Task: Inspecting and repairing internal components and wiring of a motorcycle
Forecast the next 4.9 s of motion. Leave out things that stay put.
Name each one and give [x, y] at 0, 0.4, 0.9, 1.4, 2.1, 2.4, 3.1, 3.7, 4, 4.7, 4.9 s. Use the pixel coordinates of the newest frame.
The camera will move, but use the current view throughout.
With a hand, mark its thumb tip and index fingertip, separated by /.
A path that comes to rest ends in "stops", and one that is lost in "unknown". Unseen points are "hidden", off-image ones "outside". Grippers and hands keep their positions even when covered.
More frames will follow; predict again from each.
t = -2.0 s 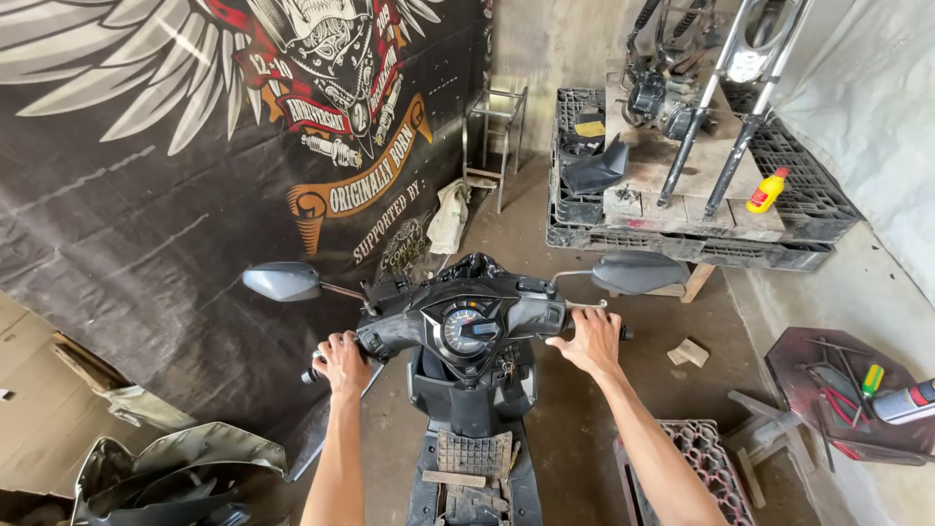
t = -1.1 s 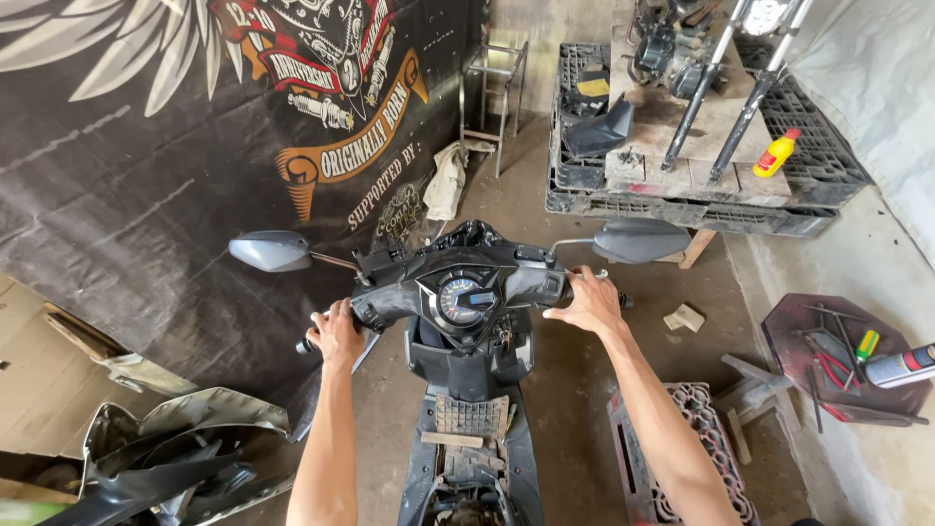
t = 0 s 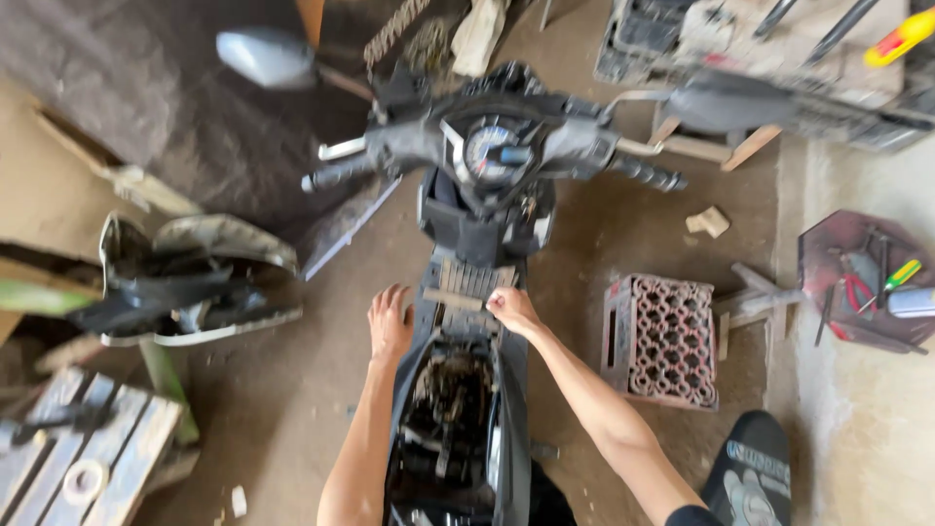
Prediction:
left hand: [412, 310]/[409, 288] [419, 408]/[404, 382] [419, 409]/[409, 381] [415, 412]/[408, 384] stops
right hand: [488, 306]/[487, 304] [471, 370]/[469, 373] [478, 382]/[476, 378] [476, 377]/[473, 366] [475, 385]/[477, 388] [474, 384]/[477, 386] [470, 386]/[471, 387] [486, 375]/[488, 380] [494, 388]/[497, 393] [495, 389]/[500, 379] [492, 389]/[496, 380]

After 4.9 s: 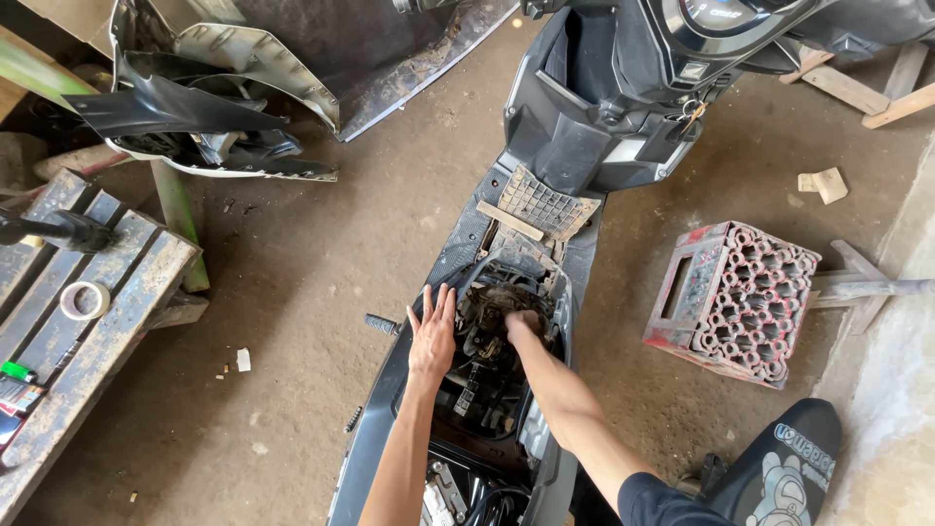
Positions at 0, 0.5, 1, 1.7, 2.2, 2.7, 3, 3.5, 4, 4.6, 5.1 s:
left hand: [446, 327]/[452, 292] [443, 326]/[451, 289] [444, 326]/[451, 290] [442, 325]/[451, 289] [445, 326]/[449, 291] [442, 327]/[447, 289] [438, 335]/[447, 293] [481, 324]/[489, 313] [513, 331]/[507, 320] [507, 328]/[504, 316] [493, 331]/[497, 327]
right hand: [525, 317]/[531, 308] [543, 326]/[546, 319] [557, 341]/[558, 339] [554, 341]/[553, 345] [505, 306]/[504, 314] [498, 286]/[501, 293] [637, 190]/[632, 193] [687, 113]/[683, 128] [686, 96]/[672, 112] [681, 120]/[676, 121] [663, 135]/[673, 128]

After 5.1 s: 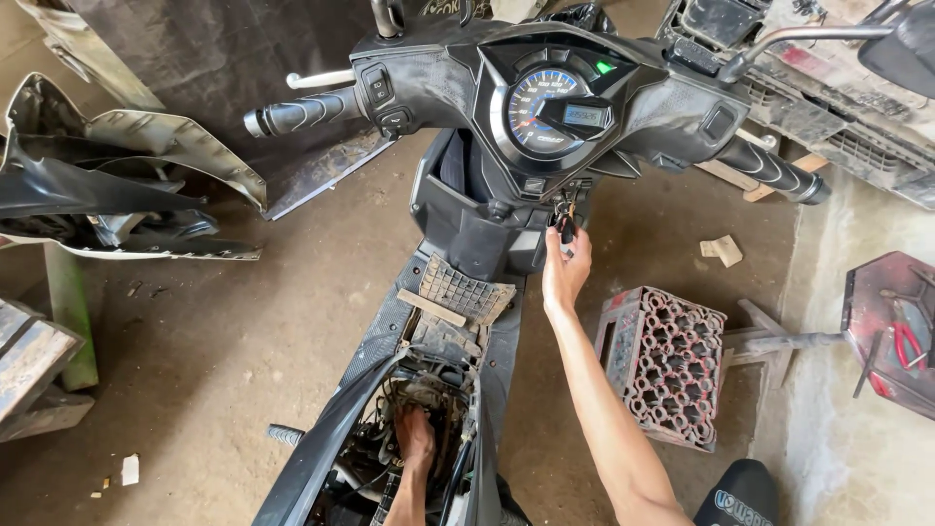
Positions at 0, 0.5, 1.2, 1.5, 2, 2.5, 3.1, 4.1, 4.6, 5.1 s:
bunch of ignition keys: [565, 224] [566, 226] [563, 224] [557, 223] [555, 233] [576, 201] [576, 201] [566, 216] [560, 216] [545, 210]
left hand: [422, 421]/[426, 415] [420, 430]/[414, 426] [432, 414]/[428, 416] [434, 409]/[427, 426] [435, 412]/[431, 414] [402, 443]/[406, 436] [380, 484]/[382, 457] [395, 487]/[397, 459] [385, 492]/[392, 469] [477, 374]/[481, 348]
right hand: [552, 232]/[564, 223] [547, 234]/[571, 220] [539, 242]/[566, 227] [538, 240]/[566, 225] [554, 242]/[571, 235] [456, 378]/[454, 371] [435, 423]/[427, 412] [573, 235]/[574, 235] [564, 210]/[578, 249] [567, 207]/[567, 227]

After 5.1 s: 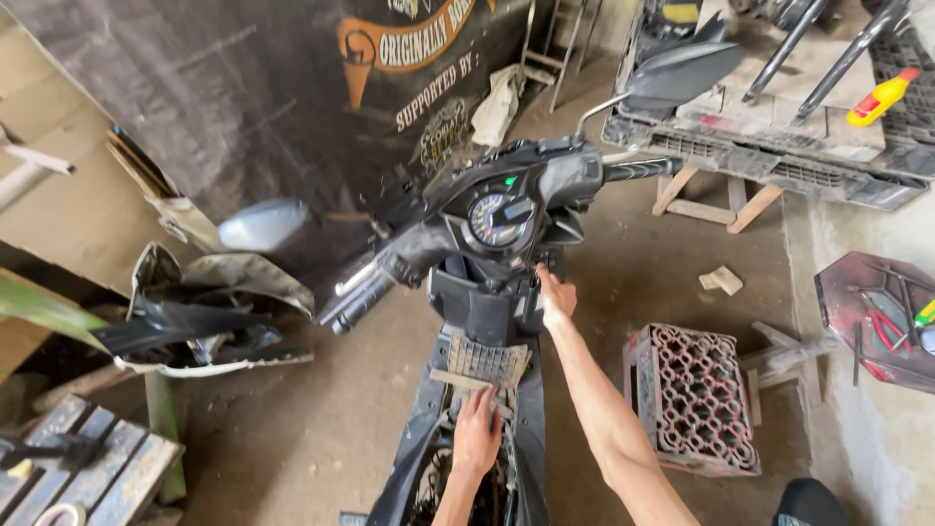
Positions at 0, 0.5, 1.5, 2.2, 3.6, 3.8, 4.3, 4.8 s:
left hand: [496, 407]/[495, 386] [524, 323]/[515, 289] [459, 516]/[463, 495] outside/[449, 515] outside/[459, 513] outside/[461, 513] outside/[463, 512] outside/[457, 514]
right hand: [541, 265]/[549, 280] [532, 266]/[537, 281] [473, 453]/[473, 452] [432, 468]/[447, 459] [485, 467]/[489, 469] [485, 457]/[491, 461] [472, 465]/[476, 455] [483, 459]/[496, 455]

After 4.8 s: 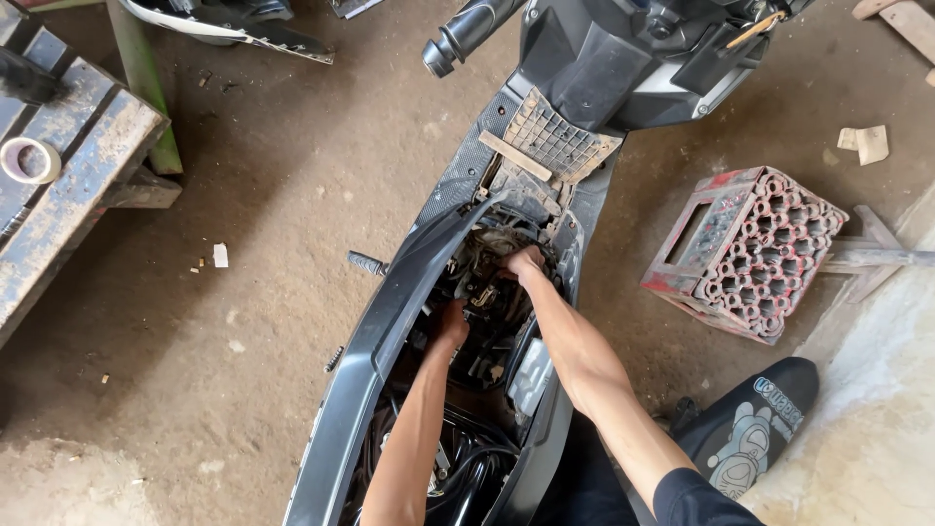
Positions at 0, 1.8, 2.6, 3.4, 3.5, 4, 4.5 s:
left hand: [464, 314]/[461, 297] [470, 292]/[463, 296] [466, 307]/[461, 296] [461, 286]/[461, 274] [459, 292]/[464, 277] [452, 299]/[461, 278] [443, 303]/[452, 282]
right hand: [507, 257]/[520, 257] [512, 265]/[524, 264] [533, 262]/[528, 261] [526, 269]/[525, 270] [516, 267]/[521, 268] [497, 253]/[493, 254] [492, 255]/[479, 261]

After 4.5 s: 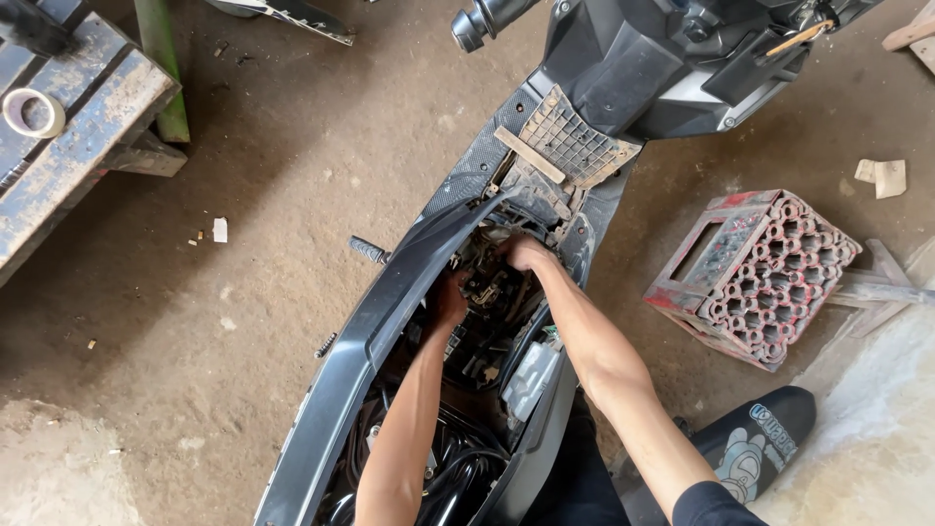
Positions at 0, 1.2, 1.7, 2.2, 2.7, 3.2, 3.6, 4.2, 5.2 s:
left hand: [459, 296]/[470, 275] [489, 298]/[487, 283] [484, 312]/[483, 288] [470, 298]/[474, 273] [464, 308]/[467, 294] [458, 299]/[459, 285] [466, 299]/[467, 282] [462, 290]/[462, 273] [452, 294]/[454, 281]
right hand: [512, 252]/[498, 257] [505, 280]/[511, 275] [520, 293]/[512, 288] [528, 299]/[519, 290] [529, 286]/[520, 274] [512, 266]/[513, 269] [500, 269]/[505, 267] [507, 279]/[509, 273] [498, 282]/[486, 279]

